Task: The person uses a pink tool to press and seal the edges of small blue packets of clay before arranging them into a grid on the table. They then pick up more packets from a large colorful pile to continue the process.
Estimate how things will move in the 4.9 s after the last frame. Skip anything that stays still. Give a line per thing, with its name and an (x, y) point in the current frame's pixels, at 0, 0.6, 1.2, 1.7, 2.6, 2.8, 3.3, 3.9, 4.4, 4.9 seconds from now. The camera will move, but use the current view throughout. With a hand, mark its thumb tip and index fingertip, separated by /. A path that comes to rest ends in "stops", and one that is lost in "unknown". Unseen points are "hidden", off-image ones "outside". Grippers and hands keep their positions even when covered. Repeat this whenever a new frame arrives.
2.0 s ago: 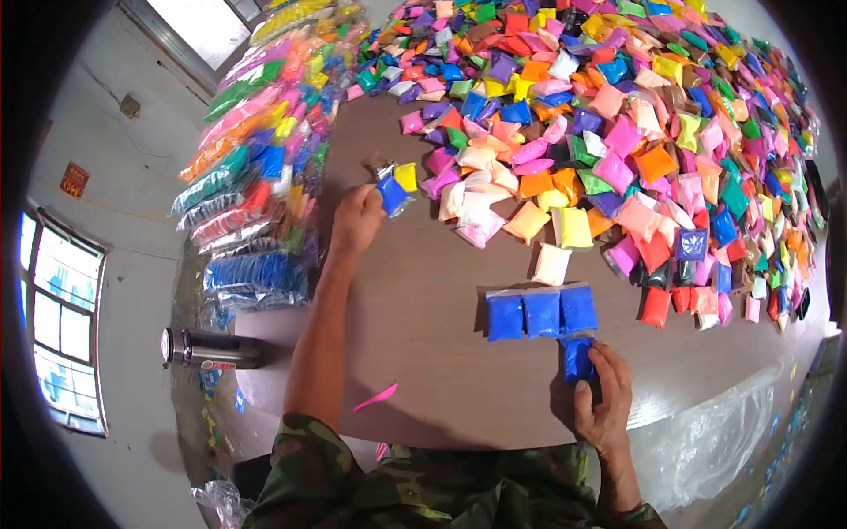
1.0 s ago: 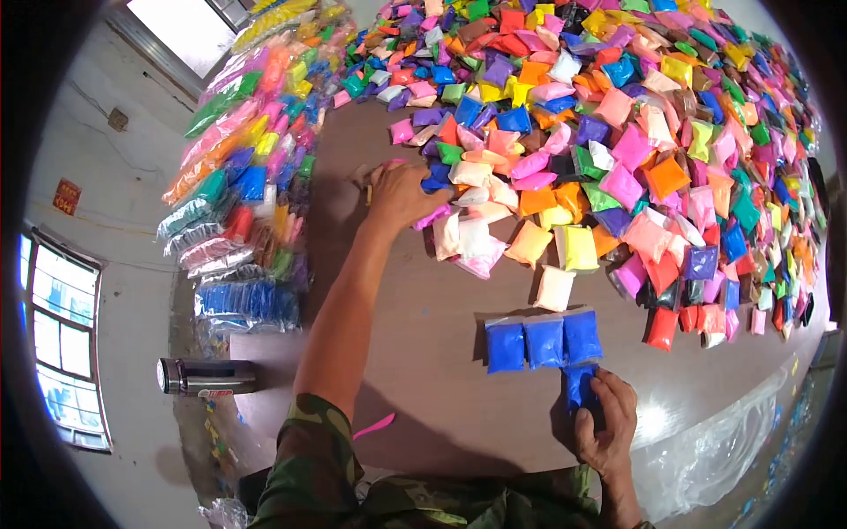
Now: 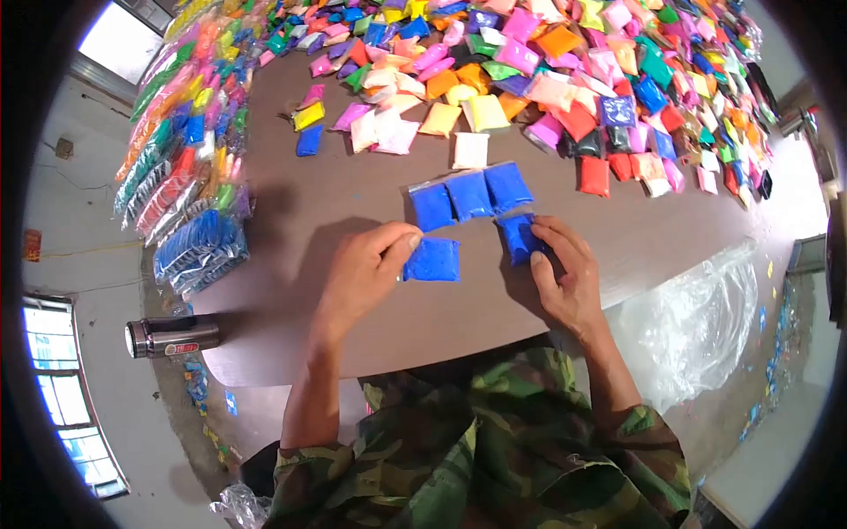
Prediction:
pink plastic tool: (329, 329) (329, 329) (329, 329) (329, 329) (331, 328) (347, 330) (385, 316) (446, 294) (403, 287) (434, 308)
blue clay packet: (431, 261) (478, 277) (479, 266) (474, 260) (472, 277) (451, 296) (450, 305) stops
left hand: (413, 238)/(413, 235) (479, 253)/(473, 239) (487, 307)/(490, 279) (506, 320)/(498, 272) (325, 344)/(318, 341) (340, 344)/(334, 341) (381, 328)/(379, 318) (436, 303)/(431, 301) (399, 299)/(396, 297) (422, 320)/(420, 318)
right hand: (540, 258)/(538, 231) (566, 250)/(553, 227) (564, 250)/(551, 231) (562, 248)/(548, 231) (473, 320)/(466, 287) (455, 340)/(449, 310) (447, 343)/(444, 310) (447, 342)/(445, 316) (449, 339)/(448, 313) (450, 338)/(450, 310)

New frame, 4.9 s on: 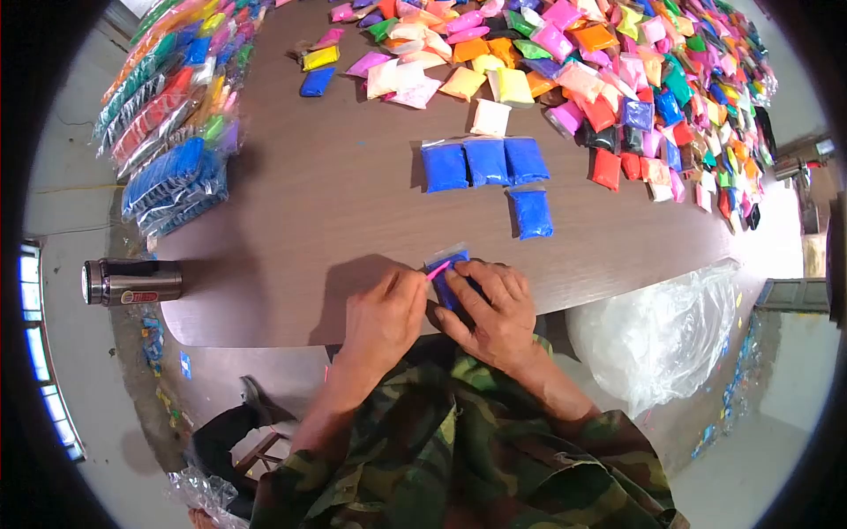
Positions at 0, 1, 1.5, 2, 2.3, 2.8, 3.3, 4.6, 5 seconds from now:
pink plastic tool: (433, 274) (389, 252) (388, 252) (376, 249) (308, 223) (303, 223) (289, 219) (360, 269) (373, 267)
blue clay packet: (450, 276) (476, 248) (533, 209) stops
blue clay packet: (316, 82) (316, 82) (316, 82) (316, 82) (316, 82) (313, 122) (312, 181) (382, 287) (395, 280)
left hand: (419, 285)/(418, 283) (382, 264)/(379, 259) (381, 264)/(378, 260) (368, 261)/(362, 255) (304, 236)/(301, 234) (300, 233)/(297, 232) (285, 231)/(284, 229) (368, 290)/(366, 274) (383, 289)/(381, 276)
right hand: (447, 308)/(454, 276) (479, 276)/(480, 256) (538, 237)/(539, 221) (544, 233)/(547, 213) (395, 166)/(386, 140) (319, 94)/(304, 81) (323, 158)/(314, 158) (389, 279)/(385, 274) (402, 271)/(401, 271)

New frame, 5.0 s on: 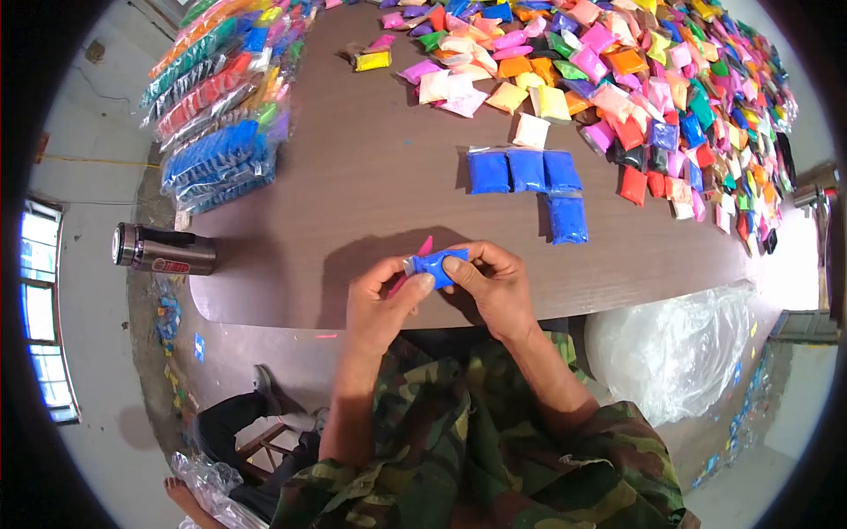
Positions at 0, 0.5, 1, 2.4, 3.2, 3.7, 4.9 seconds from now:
pink plastic tool: (418, 255) (432, 259) (427, 253) (413, 275) (443, 273) (452, 269) (433, 284)
blue clay packet: (438, 268) (442, 274) (441, 272) (452, 278) (449, 282) (451, 286) (454, 292)
left hand: (426, 276)/(424, 265) (433, 279)/(432, 278) (433, 271)/(433, 270) (410, 282)/(410, 264) (430, 288)/(439, 272) (433, 281)/(444, 264) (420, 303)/(429, 288)
right hand: (446, 260)/(445, 260) (446, 267)/(440, 263) (444, 271)/(440, 263) (479, 310)/(464, 292) (453, 315)/(452, 290) (454, 310)/(454, 288) (449, 318)/(453, 287)

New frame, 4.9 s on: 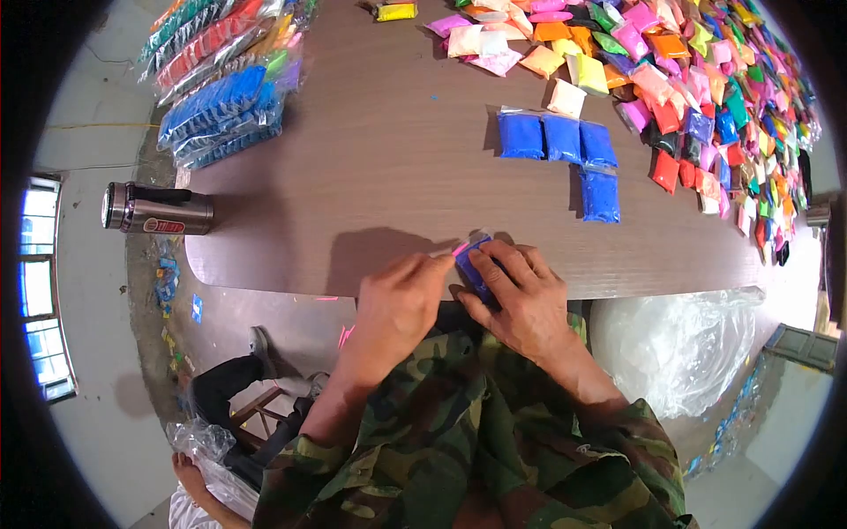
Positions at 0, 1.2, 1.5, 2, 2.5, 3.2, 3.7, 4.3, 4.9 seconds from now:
pink plastic tool: (455, 253) (430, 237) (400, 222) (396, 219) (394, 221) (339, 146) stops
blue clay packet: (475, 263) (489, 255) (542, 216) (552, 190) (558, 188) stops
yellow clay packet: (397, 12) (397, 12) (397, 12) (397, 12) (397, 12) (397, 12) (397, 12) (350, 25) (345, 26)
magenta clay packet: (447, 25) (447, 25) (447, 25) (447, 25) (447, 25) (447, 25) (447, 25) (374, 55) (354, 69)
left hand: (438, 273)/(451, 257) (419, 252)/(423, 239) (396, 233)/(397, 220) (389, 231)/(389, 219) (388, 233)/(387, 220) (337, 162)/(339, 149) (338, 164)/(341, 150) (336, 164)/(340, 149) (333, 159)/(338, 145)
right hand: (468, 292)/(476, 258) (492, 284)/(504, 253) (537, 247)/(554, 224) (541, 235)/(557, 206) (546, 234)/(562, 201) (542, 83)/(550, 65) (522, 23)/outside (421, 16)/outside outside

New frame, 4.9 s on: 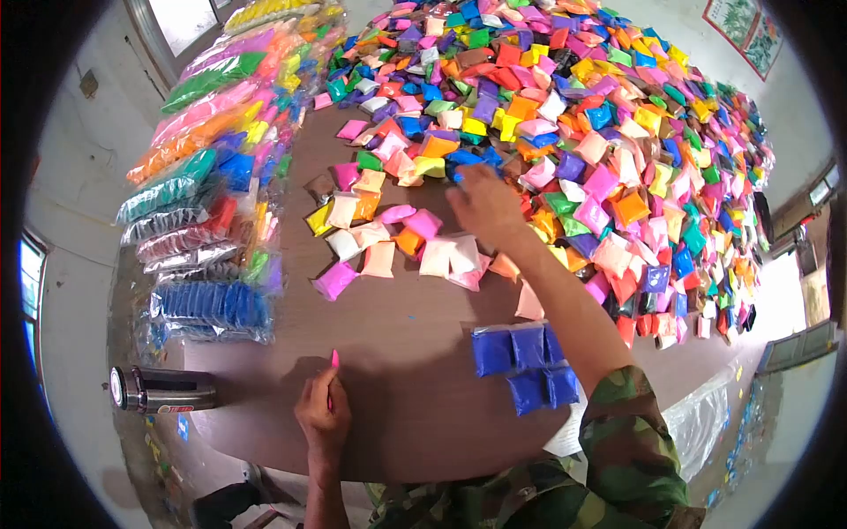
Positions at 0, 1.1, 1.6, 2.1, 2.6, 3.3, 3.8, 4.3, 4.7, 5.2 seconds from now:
light blue clay packet: (464, 159) (448, 200) (433, 237) stops
light blue clay packet: (458, 176) (415, 199) (415, 199) (415, 199) (415, 199) hidden hidden hidden hidden hidden
light blue clay packet: (410, 127) (410, 127) (410, 127) (410, 127) (443, 153) (431, 209) stops
right hand: (452, 195)/(461, 168) (457, 207)/(448, 191) (509, 218)/(509, 203) (434, 183)/(446, 179) (438, 171)/(447, 156) (445, 233)/(455, 211) (619, 323)/(624, 308) (628, 337)/(646, 315) (593, 296)/(621, 252) (540, 191)/(557, 162)

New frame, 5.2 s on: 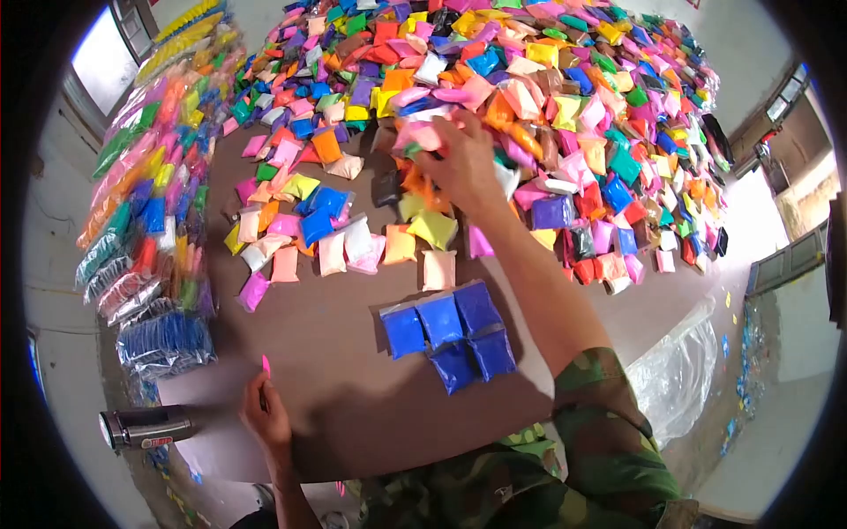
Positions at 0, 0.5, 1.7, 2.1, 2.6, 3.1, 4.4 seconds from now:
pink plastic tool: (267, 369) (266, 371) (267, 370) (266, 370) (266, 371) (265, 372) (356, 439)
blue clay packet: hidden hidden hidden (441, 149) (435, 156) (426, 156) (381, 440)
left hand: (263, 382)/(264, 374) (265, 385)/(263, 376) (266, 386)/(265, 376) (264, 386)/(262, 376) (264, 384)/(264, 373) (264, 384)/(261, 373) (350, 449)/(346, 433)
right hand: (422, 155)/(434, 121) (332, 201)/(334, 154) (419, 162)/(423, 150) (440, 158)/(453, 146) (441, 169)/(444, 153) (422, 175)/(431, 148) (393, 462)/(381, 454)

